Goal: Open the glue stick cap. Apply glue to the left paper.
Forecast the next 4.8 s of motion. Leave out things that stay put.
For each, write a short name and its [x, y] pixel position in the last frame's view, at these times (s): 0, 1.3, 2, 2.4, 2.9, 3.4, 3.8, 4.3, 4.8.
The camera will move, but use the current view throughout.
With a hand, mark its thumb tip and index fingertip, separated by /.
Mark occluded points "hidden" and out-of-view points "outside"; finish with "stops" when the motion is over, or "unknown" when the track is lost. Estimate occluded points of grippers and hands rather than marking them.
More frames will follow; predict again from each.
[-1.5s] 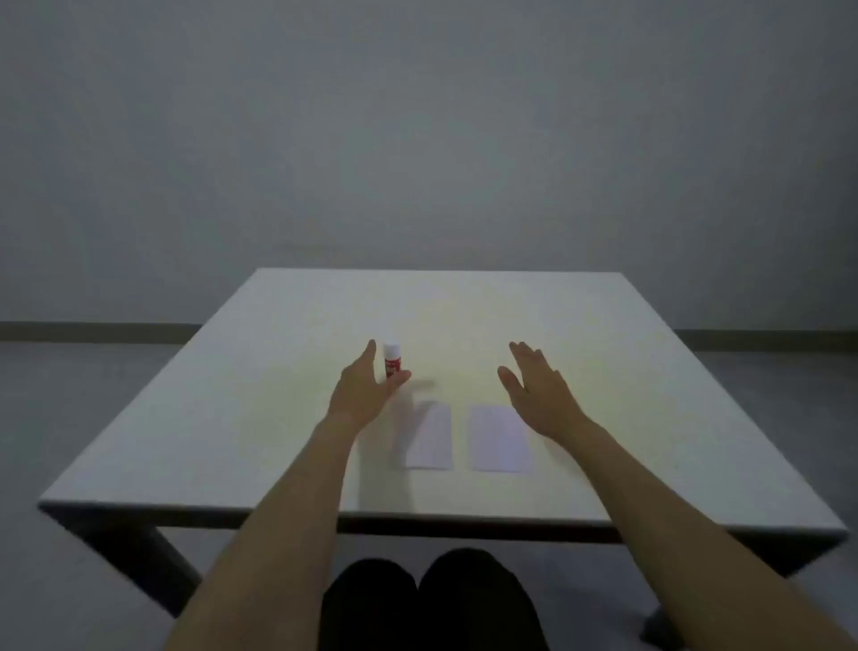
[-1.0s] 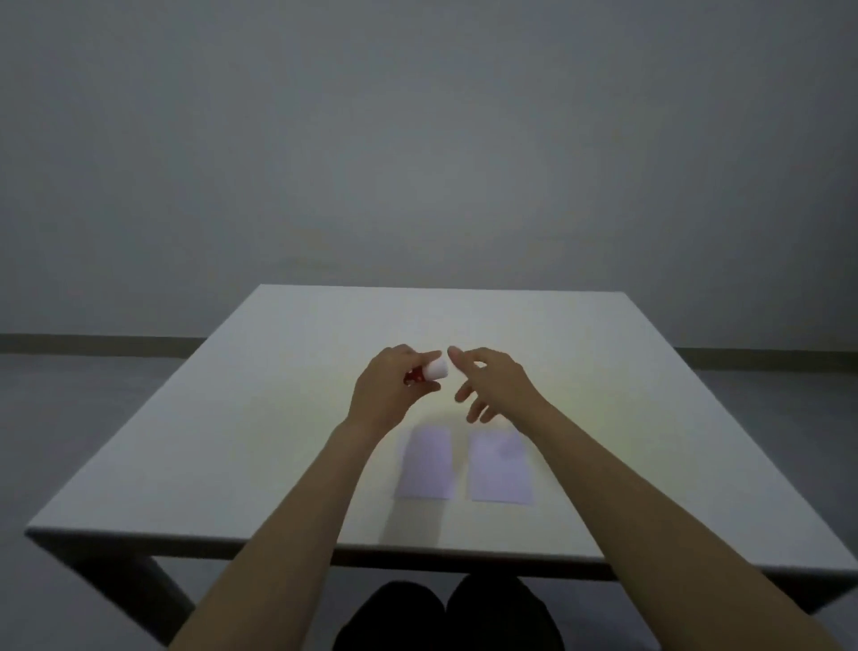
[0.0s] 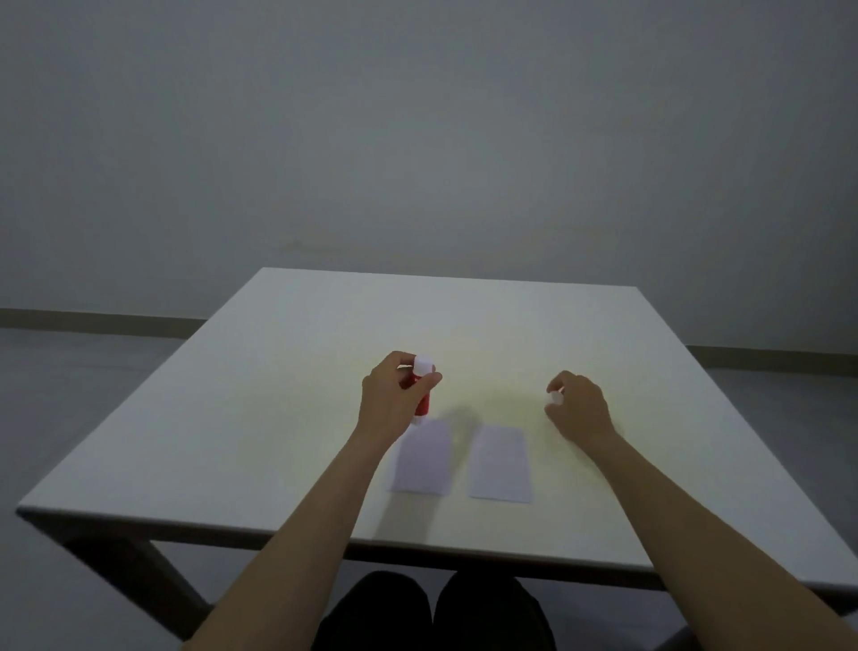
red and white glue stick: [422, 391] [442, 373] [444, 385] [454, 385] [433, 409] [434, 415] [430, 439] [451, 459] [443, 442]
left hand: [434, 372]/[426, 372] [434, 344]/[437, 341] [427, 361]/[436, 354] [416, 408]/[415, 372] [402, 475]/[405, 411] stops
right hand: [554, 401]/[552, 395] [470, 378]/[449, 401] [462, 400]/[471, 429] [456, 384]/[455, 384] [423, 407]/[431, 405] [422, 410]/[431, 413] [413, 436]/[424, 436] [436, 466]/[439, 463] [432, 444]/[432, 443]

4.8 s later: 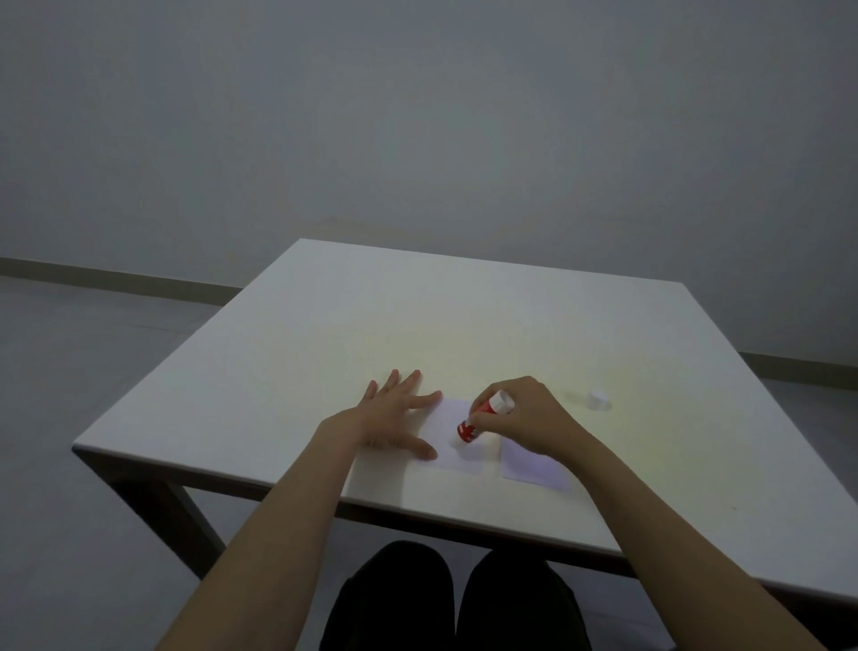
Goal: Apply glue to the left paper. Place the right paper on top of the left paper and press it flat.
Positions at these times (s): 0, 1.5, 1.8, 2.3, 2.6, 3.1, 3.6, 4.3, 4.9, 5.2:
red and white glue stick: [481, 420] [481, 397] [451, 364] [410, 338] [411, 345] stops
small pale purple paper: [454, 436] [454, 436] [454, 436] [454, 436] [454, 436] [448, 403] [439, 417] [496, 376] [529, 393] [540, 416]
left hand: [435, 452]/[438, 387] [440, 390]/[445, 367] [443, 348]/[444, 347] [411, 324]/[409, 326] [410, 333]/[413, 347] [396, 334]/[359, 314] [387, 375]/[381, 364] [479, 380]/[460, 378] [501, 385]/[493, 392] [512, 409]/[509, 416]
right hand: [470, 421]/[470, 420] [477, 405]/[472, 387] [460, 386]/[473, 355] [530, 403]/[526, 384] [520, 405]/[514, 389] [419, 447]/[433, 424] [449, 477]/[445, 481] [532, 387]/[526, 377] [558, 428]/[560, 407] [564, 438]/[567, 447]

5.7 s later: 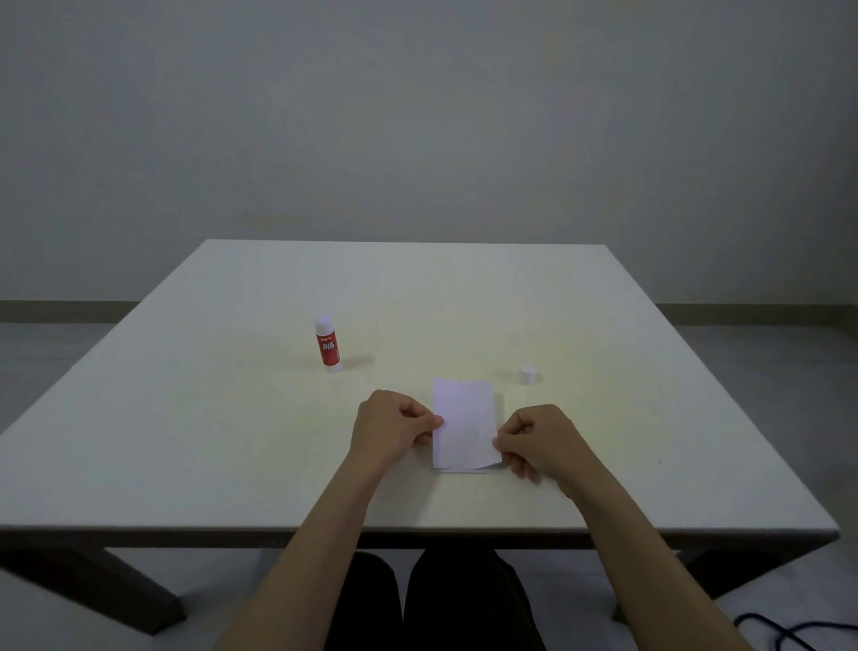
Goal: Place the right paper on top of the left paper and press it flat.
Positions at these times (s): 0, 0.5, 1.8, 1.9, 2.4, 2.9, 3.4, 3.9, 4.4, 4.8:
small pale purple paper: [465, 424] [466, 426] [450, 423] [440, 424] [430, 422] [426, 428] [413, 427] [413, 435] [417, 446] [408, 452]
left hand: [440, 417]/[436, 427] [441, 422]/[436, 429] [446, 458]/[438, 389] [438, 456]/[429, 389] [430, 460]/[422, 387] [425, 464]/[418, 390] [419, 471]/[411, 393] [419, 470]/[412, 394] [418, 464]/[408, 390] [311, 377]/[294, 354]
right hand: [501, 445]/[504, 451] [504, 450]/[507, 452] [439, 479]/[443, 422] [423, 469]/[432, 411] [411, 501]/[423, 420] [406, 498]/[418, 421] [399, 500]/[405, 418] [400, 529]/[405, 435] [438, 449]/[441, 393] [470, 399]/[493, 348]

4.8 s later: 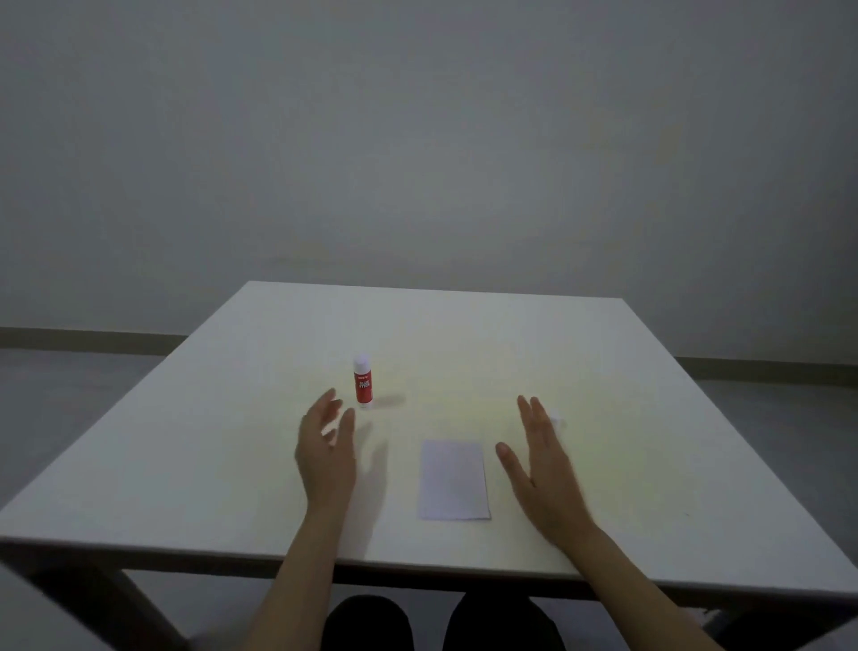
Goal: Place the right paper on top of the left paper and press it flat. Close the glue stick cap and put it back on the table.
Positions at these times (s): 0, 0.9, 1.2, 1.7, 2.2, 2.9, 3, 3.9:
red and white glue stick: [363, 384] [443, 399] [453, 398] [449, 398] [418, 393] [432, 408] [434, 411] [376, 388]
small white glue cap: [558, 423] [558, 423] [558, 423] [558, 423] [529, 412] [475, 391] [467, 397] [374, 374]
left hand: [349, 412]/[333, 390] [443, 389]/[456, 379] [453, 387]/[463, 376] [458, 376]/[437, 387] [436, 396]/[421, 381] [453, 415]/[442, 393] [456, 419]/[445, 395] [393, 391]/[367, 390]
right hand: [499, 441]/[520, 393] [463, 409]/[421, 456] [469, 409]/[440, 431] [457, 423]/[475, 420] [544, 435]/[546, 398] [482, 397]/[469, 375] [478, 399]/[462, 378] [475, 390]/[482, 450]

